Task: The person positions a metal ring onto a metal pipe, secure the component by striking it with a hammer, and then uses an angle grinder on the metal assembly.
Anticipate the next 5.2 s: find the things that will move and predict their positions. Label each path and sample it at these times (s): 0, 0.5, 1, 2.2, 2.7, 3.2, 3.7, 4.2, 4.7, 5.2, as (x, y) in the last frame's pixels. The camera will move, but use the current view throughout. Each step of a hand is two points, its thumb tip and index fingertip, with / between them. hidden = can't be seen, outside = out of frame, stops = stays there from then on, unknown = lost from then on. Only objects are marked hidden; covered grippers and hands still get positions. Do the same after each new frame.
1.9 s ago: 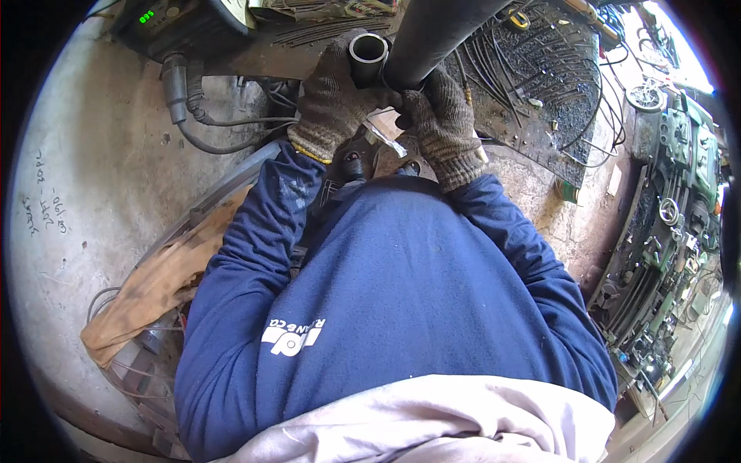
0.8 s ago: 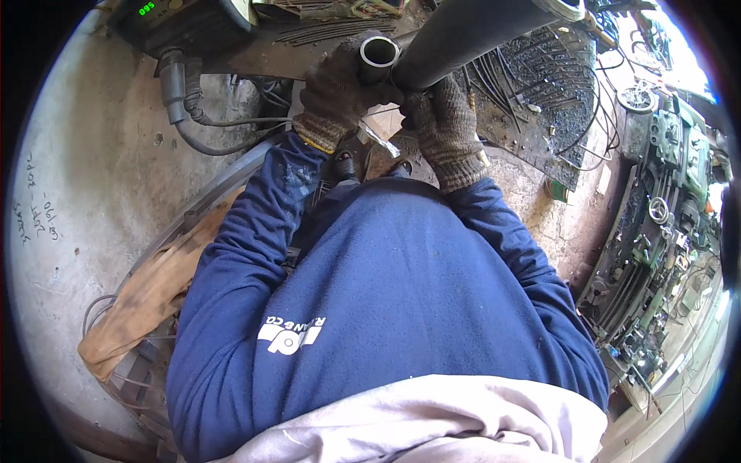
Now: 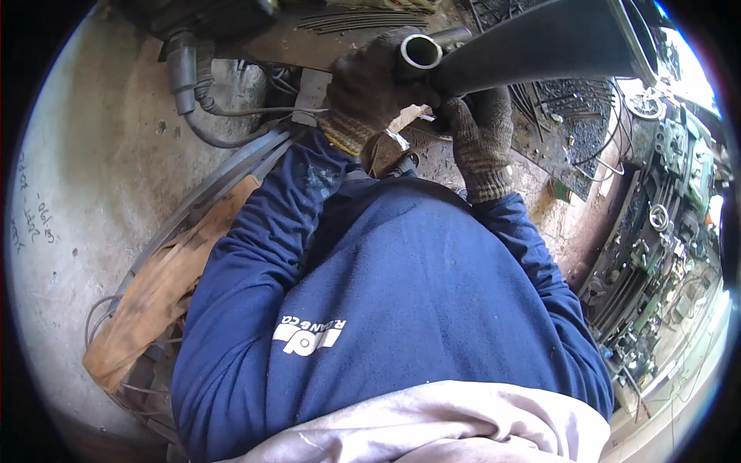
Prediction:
steel hammer with metal handle: (456, 38) (456, 38) (472, 92) (485, 148) (474, 146) (475, 145) (504, 148) (482, 140) (482, 146) (493, 149)
left hand: (439, 100)/(411, 45) (424, 92)/(401, 49) (417, 89)/(396, 45) (424, 96)/(401, 43) (420, 90)/(386, 38) (425, 93)/(397, 45) (417, 88)/(386, 40) (431, 99)/(403, 46) (425, 95)/(403, 44) (424, 96)/(406, 46)
right hand: (447, 98)/(468, 68) (445, 95)/(454, 75) (466, 105)/(486, 94) (480, 140)/(455, 125) (472, 137)/(452, 128) (472, 134)/(449, 131) (506, 134)/(481, 122) (486, 130)/(460, 123) (484, 129)/(456, 128) (496, 130)/(470, 127)

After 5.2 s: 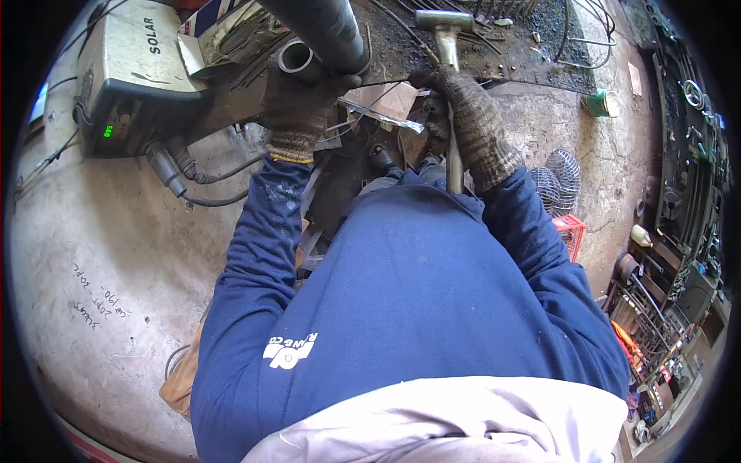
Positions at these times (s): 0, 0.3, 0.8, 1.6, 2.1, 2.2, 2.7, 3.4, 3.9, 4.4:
steel hammer with metal handle: (452, 90) (445, 86) (430, 91) (425, 29) (441, 49) stops
U-shaped metal wire ring: (362, 71) (364, 69) (364, 70) (360, 70) (359, 69) (357, 69) (344, 92) (470, 60) (515, 23) (507, 24)
left hand: (356, 82)/(318, 52) (357, 79)/(308, 54) (355, 79)/(306, 53) (355, 80)/(336, 75) (348, 75)/(346, 67) (349, 78)/(346, 71) (359, 103)/(358, 89) (466, 49)/(444, 21) (525, 57)/(507, 4) (513, 38)/outside
right hand: (437, 71)/(418, 83) (424, 72)/(405, 84) (412, 80)/(409, 94) (405, 52)/(412, 30) (376, 63)/(359, 44) (376, 62)/(360, 44) (432, 56)/(404, 53) (548, 101)/(512, 91) (544, 107)/(529, 86) (561, 70)/(521, 65)

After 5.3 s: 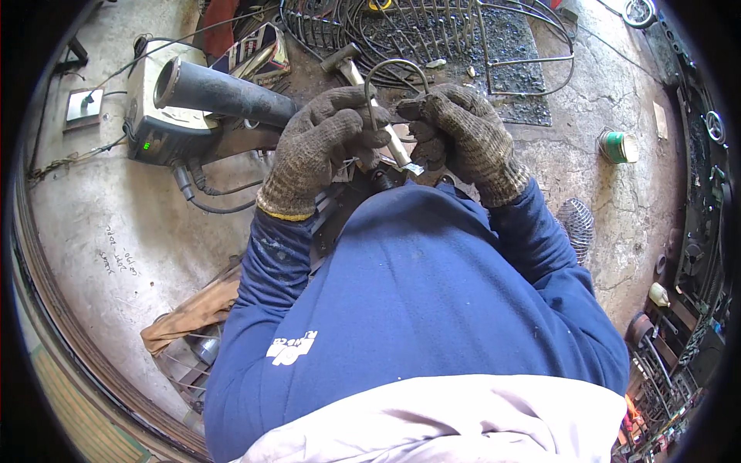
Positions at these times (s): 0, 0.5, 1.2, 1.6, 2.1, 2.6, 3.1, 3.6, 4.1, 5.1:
steel hammer with metal handle: (368, 102) (368, 102) (368, 102) (368, 102) (368, 102) (368, 102) (385, 78) (391, 77) (404, 73) (411, 74)
U-shaped metal wire ring: (394, 63) (395, 85) hidden hidden hidden hidden hidden hidden hidden hidden
left hand: (351, 109)/(368, 92) (379, 128)/(384, 115) (333, 161)/(332, 153) (303, 180)/(301, 175) (226, 97)/(224, 90) (258, 69)/(262, 64) (259, 73)/(260, 65) (255, 65)/(256, 59) (220, 72)/(222, 65) (194, 100)/(204, 88)
right hand: (428, 106)/(408, 107) (422, 115)/(413, 117) outside outside (493, 96)/(502, 73) (410, 140)/(416, 106) (421, 115)/(432, 98) (432, 107)/(447, 89) (436, 108)/(451, 82) (438, 106)/(455, 81)

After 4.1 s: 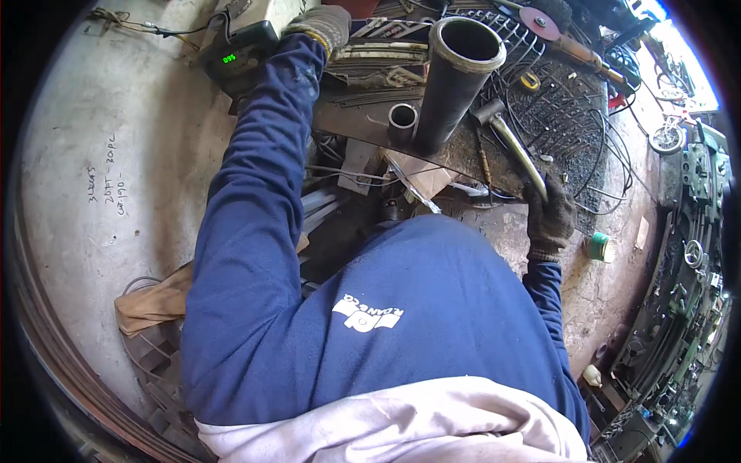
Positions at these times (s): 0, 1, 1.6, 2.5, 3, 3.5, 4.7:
U-shaped metal wire ring: hidden (348, 65) (370, 126) (414, 153) (418, 168) (428, 163) (430, 156)
left hand: (336, 30)/(337, 24) (343, 48)/(354, 42) (337, 104)/(365, 98) (414, 192)/(421, 174) (419, 186)/(421, 169) (414, 172)/(417, 168) (428, 162)/(397, 111)
right hand: (527, 189)/(546, 175) (527, 188)/(547, 175) (527, 187)/(545, 173) (529, 199)/(550, 182) (454, 176)/(445, 177) (450, 150)/(445, 159) (446, 147)/(443, 151)

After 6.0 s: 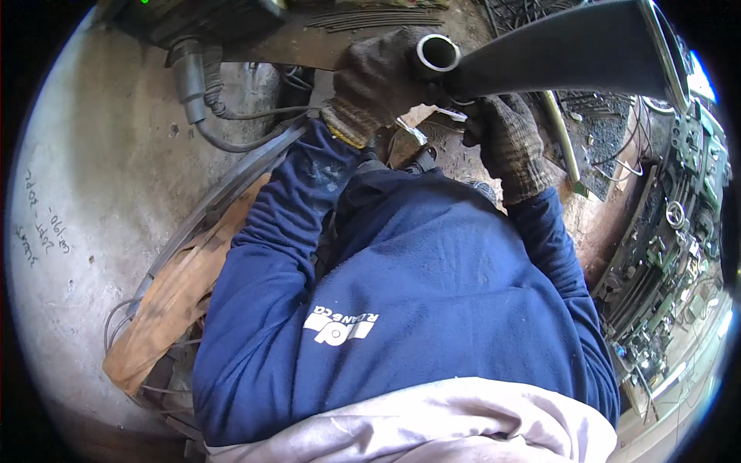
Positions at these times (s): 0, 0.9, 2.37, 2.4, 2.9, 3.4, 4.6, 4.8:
steel hammer with metal handle: (556, 119) (556, 119) (556, 119) (556, 119) (539, 86) (515, 164) (494, 141) (487, 175)
left hand: (446, 97)/(429, 44) (440, 106)/(432, 98) (440, 86)/(432, 46) (439, 86)/(430, 46) (437, 83)/(428, 43) (434, 83)/(425, 40) (445, 89)/(436, 42) (441, 83)/(435, 40)
right hand: (475, 120)/(467, 91) (463, 101)/(460, 94) (466, 115)/(468, 85) (469, 112)/(472, 84) (529, 88)/(546, 81) (509, 168)/(510, 135) (495, 148)/(493, 135) (494, 156)/(494, 144)

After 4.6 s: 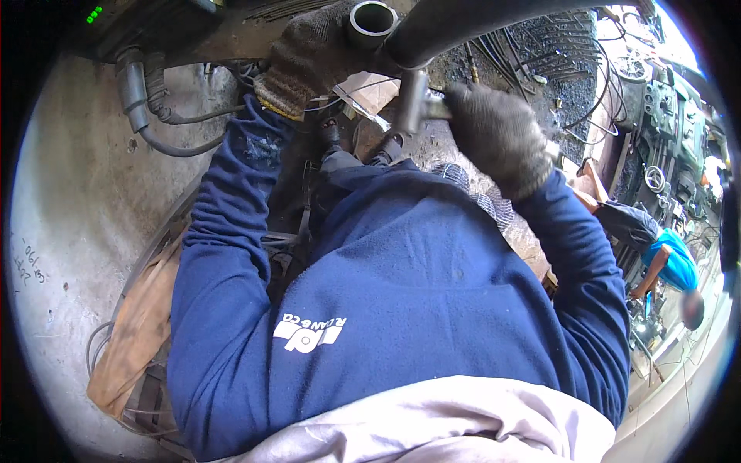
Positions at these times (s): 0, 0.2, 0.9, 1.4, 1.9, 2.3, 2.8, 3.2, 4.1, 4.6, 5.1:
steel hammer with metal handle: (454, 112) (450, 149) (461, 111) (461, 110) (460, 111) (450, 127) (459, 94) (443, 98) (464, 98) (464, 92) (472, 96)
right hand: (455, 119)/(452, 105) (455, 127)/(454, 115) (459, 113)/(458, 103) (459, 112)/(459, 100) (455, 114)/(457, 103) (450, 117)/(452, 106) (432, 59)/(428, 61) (421, 60)/(422, 58) (429, 50)/(432, 51) (432, 49)/(429, 41) (457, 55)/(456, 48)

